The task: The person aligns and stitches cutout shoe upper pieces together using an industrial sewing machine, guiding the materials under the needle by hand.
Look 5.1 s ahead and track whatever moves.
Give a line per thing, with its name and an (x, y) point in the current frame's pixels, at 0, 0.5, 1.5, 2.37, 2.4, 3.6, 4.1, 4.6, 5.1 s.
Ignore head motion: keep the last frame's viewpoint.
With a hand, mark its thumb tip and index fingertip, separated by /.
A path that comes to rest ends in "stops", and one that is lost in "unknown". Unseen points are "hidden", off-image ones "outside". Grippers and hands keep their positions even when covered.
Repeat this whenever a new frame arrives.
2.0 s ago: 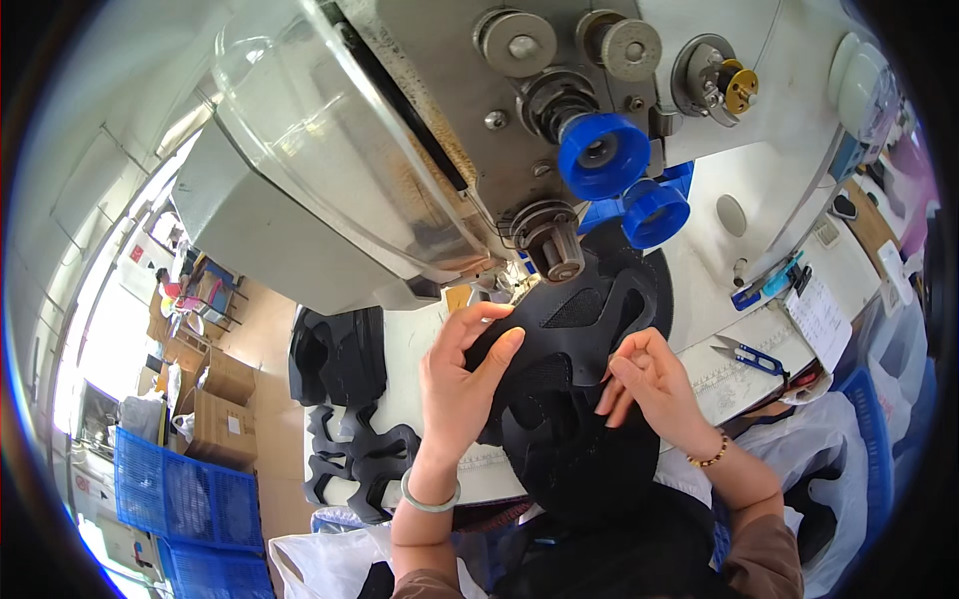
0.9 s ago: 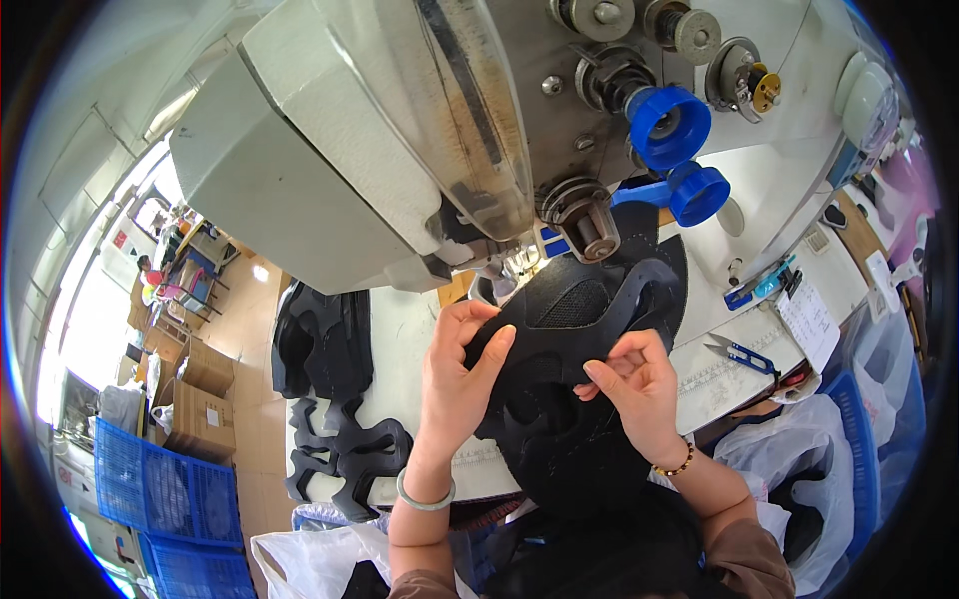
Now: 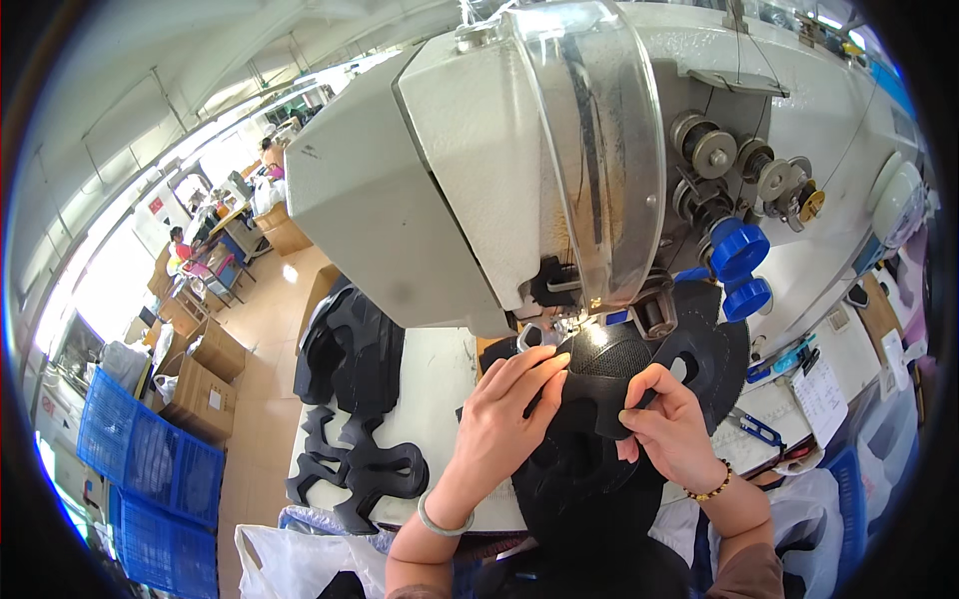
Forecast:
black shoe upper with cutout overlay: (629, 367) (616, 367) (605, 382) (632, 402) (630, 405) (610, 424) (609, 420) (595, 416) (598, 421)
left hand: (557, 379)/(562, 361) (564, 372)/(563, 356) (570, 374)/(566, 357) (553, 405)/(577, 375) (549, 407)/(577, 375) (633, 437)/(626, 430) (635, 430)/(629, 428) (608, 440)/(589, 446) (542, 392)/(538, 423)
right hand: (624, 416)/(633, 400) (623, 389)/(639, 377) (629, 383)/(628, 350) (586, 461)/(586, 433) (583, 486)/(576, 453) (655, 418)/(660, 401) (644, 414)/(650, 395) (650, 415)/(643, 397) (651, 418)/(647, 406)

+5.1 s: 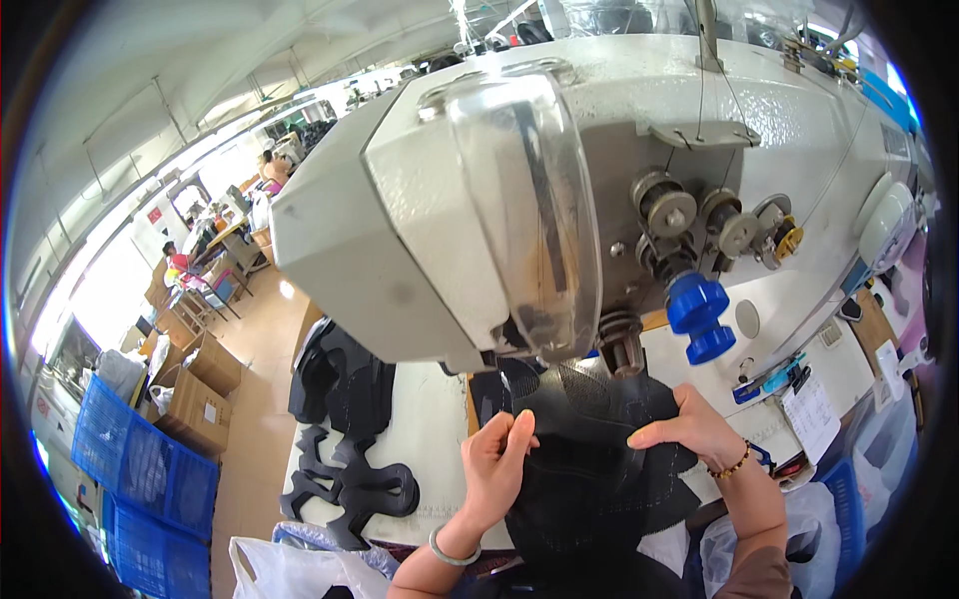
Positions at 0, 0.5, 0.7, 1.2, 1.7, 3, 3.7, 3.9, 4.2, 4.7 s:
black shoe upper with cutout overlay: (581, 442) (576, 442) (572, 435) (558, 432) (553, 416) (566, 403) (554, 415) (552, 428) (561, 417) (560, 413)
left hand: (527, 414)/(524, 444) (521, 400)/(521, 429) (520, 388)/(521, 418) (520, 375)/(506, 384) (554, 451)/(554, 395) (527, 400)/(534, 381) (527, 408)/(543, 380) (514, 412)/(526, 384) (524, 415)/(540, 387) (529, 418)/(542, 388)
right hand: (634, 438)/(631, 427) (626, 438)/(619, 417) (624, 430)/(618, 409) (603, 428)/(602, 394) (566, 425)/(562, 426) (546, 431)/(545, 459) (578, 416)/(574, 431) (591, 403)/(591, 405) (614, 392)/(600, 403) (550, 435)/(545, 437)

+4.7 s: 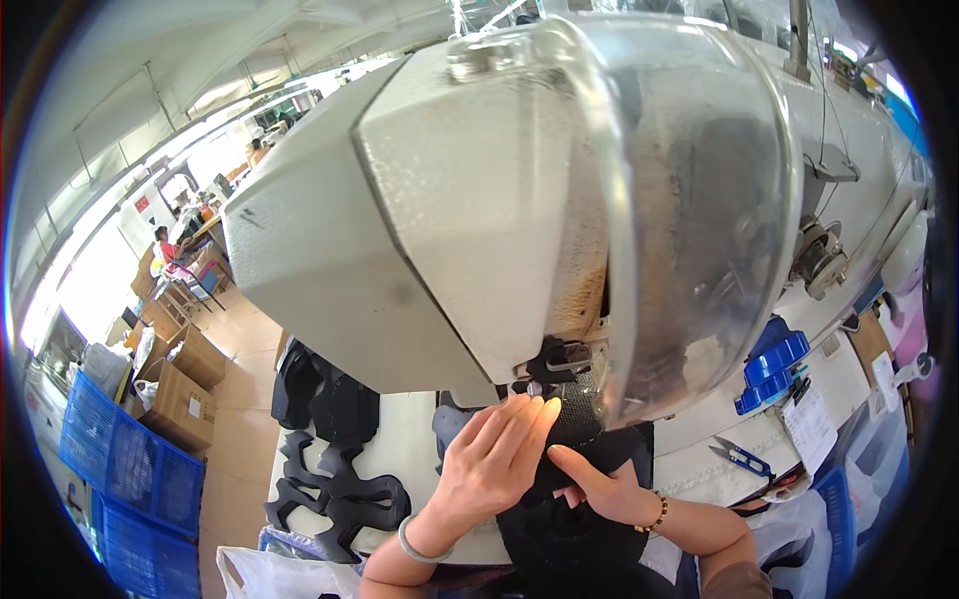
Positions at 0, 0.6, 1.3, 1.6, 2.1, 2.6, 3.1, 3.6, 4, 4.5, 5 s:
black shoe upper with cutout overlay: (566, 431) (540, 454) (544, 437) (536, 449) (545, 449) (541, 456) (543, 450) (543, 457) (550, 453) (552, 455) (561, 448)
left hand: (533, 437)/(549, 406) (509, 430)/(536, 408) (500, 433)/(538, 405) (514, 435)/(545, 404) (537, 441)/(549, 395) (558, 437)/(561, 412) (542, 454)/(566, 438) (543, 462)/(560, 455) (544, 456)/(564, 447) (532, 430)/(557, 417) (537, 433)/(541, 418)
right hand: (555, 454)/(550, 456) (579, 432)/(569, 446) (557, 447)/(548, 483) (553, 460)/(541, 464) (578, 431)/(566, 436) (597, 408)/(594, 381) (647, 399)/(660, 417) (635, 420)/(660, 423) (638, 417)/(629, 384) (640, 383)/(623, 380) (619, 411)/(625, 426)

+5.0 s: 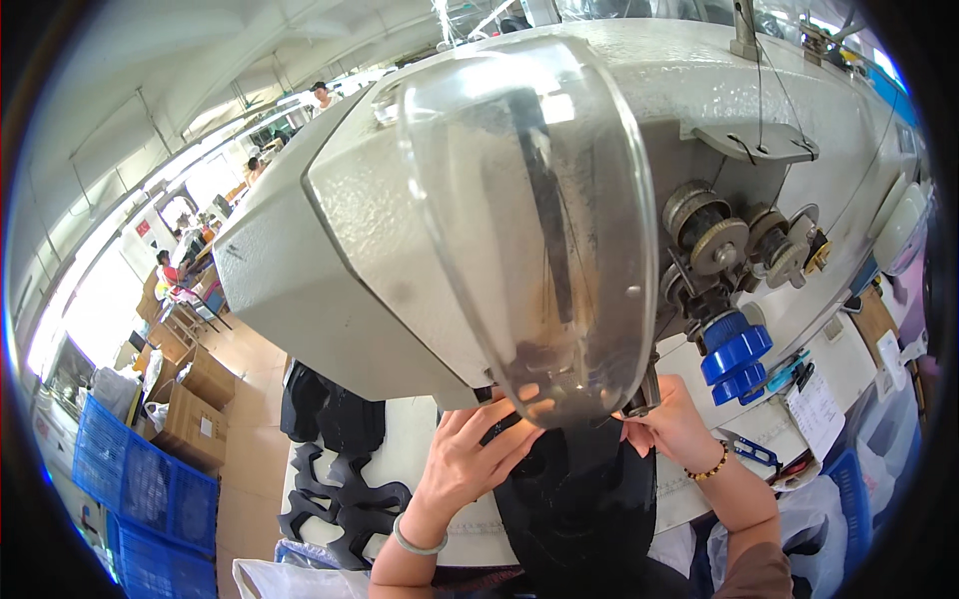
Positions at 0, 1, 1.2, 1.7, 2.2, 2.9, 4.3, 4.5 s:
black shoe upper with cutout overlay: (557, 446) (556, 448) (562, 435) (578, 415) (567, 406) (558, 383) (460, 438) (517, 486)
left hand: (534, 433)/(536, 418) (560, 465)/(569, 439) (558, 442)/(561, 425) (555, 419)/(557, 402) (542, 420)/(543, 407) (530, 397)/(523, 385) (408, 467)/(400, 441) (553, 550)/(565, 537)
right hand: (614, 408)/(620, 423) (599, 413)/(599, 421) (599, 415)/(598, 391) (623, 385)/(628, 349) (638, 390)/(633, 370) (628, 420)/(620, 424) (601, 439)/(601, 427) (556, 480)/(542, 474)

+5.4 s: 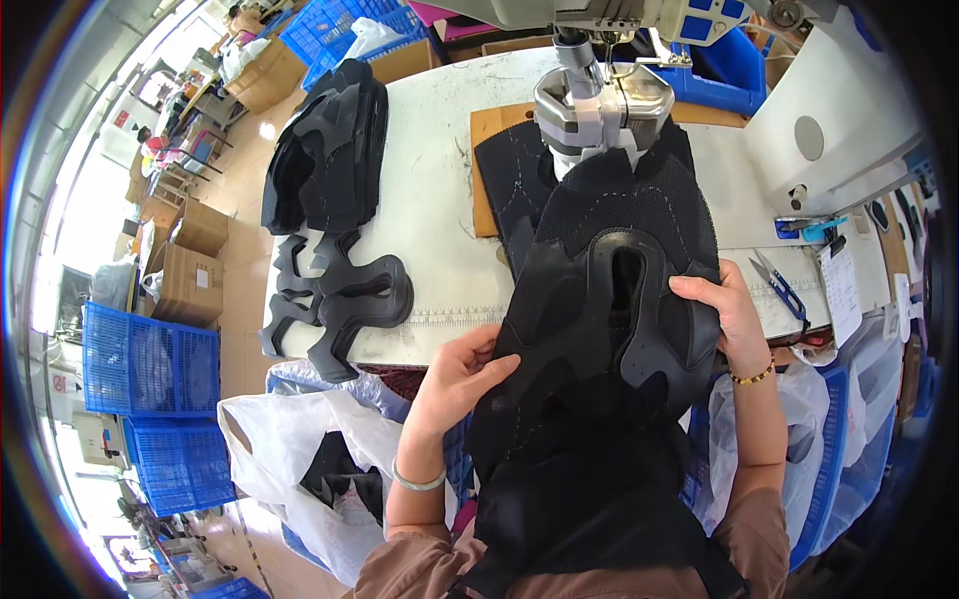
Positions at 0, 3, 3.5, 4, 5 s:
plain black shoe upper with dashed markings: (521, 202) (521, 202) (587, 233) (652, 231) (665, 230)
left hand: (516, 360)/(524, 332) (563, 277)/(504, 246) (529, 255)/(478, 232) (560, 249)/(596, 151) (567, 169)/(613, 128)

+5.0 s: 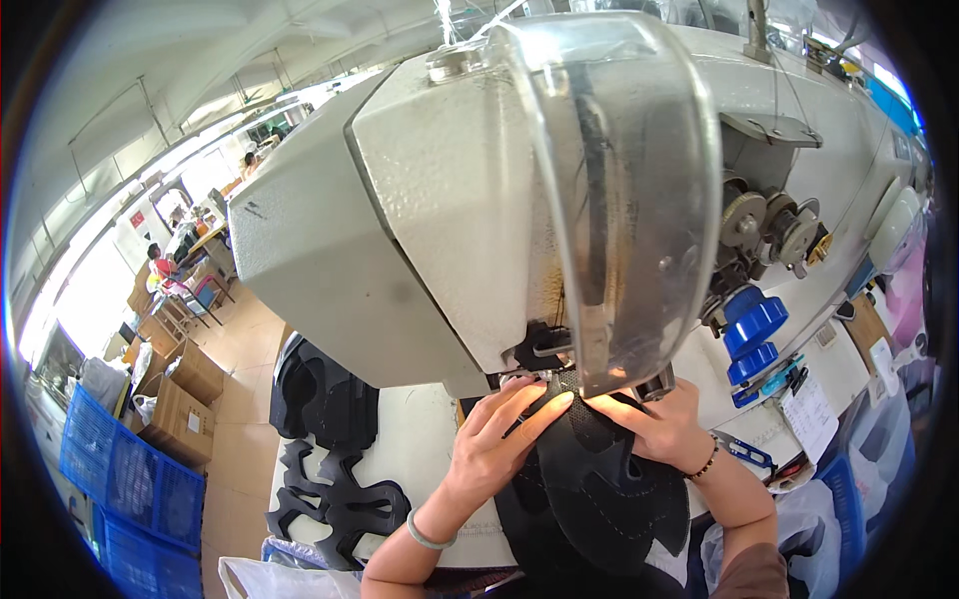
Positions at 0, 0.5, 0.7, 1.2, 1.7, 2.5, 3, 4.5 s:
plain black shoe upper with dashed markings: (611, 464) (613, 463) (610, 465) (626, 461) (625, 451) (581, 430) (587, 436) (566, 425)
left hand: (531, 428)/(562, 400) (530, 430)/(562, 400) (524, 433)/(556, 404) (554, 463)/(582, 449) (546, 442)/(572, 424) (476, 443)/(524, 426) (576, 449)/(552, 423) (504, 413)/(520, 388)
right hand: (605, 419)/(596, 398) (627, 430)/(595, 414) (628, 434)/(593, 417) (639, 428)/(590, 413) (619, 405)/(599, 392) (632, 393)/(615, 380) (624, 413)/(623, 385) (620, 422)/(606, 416)

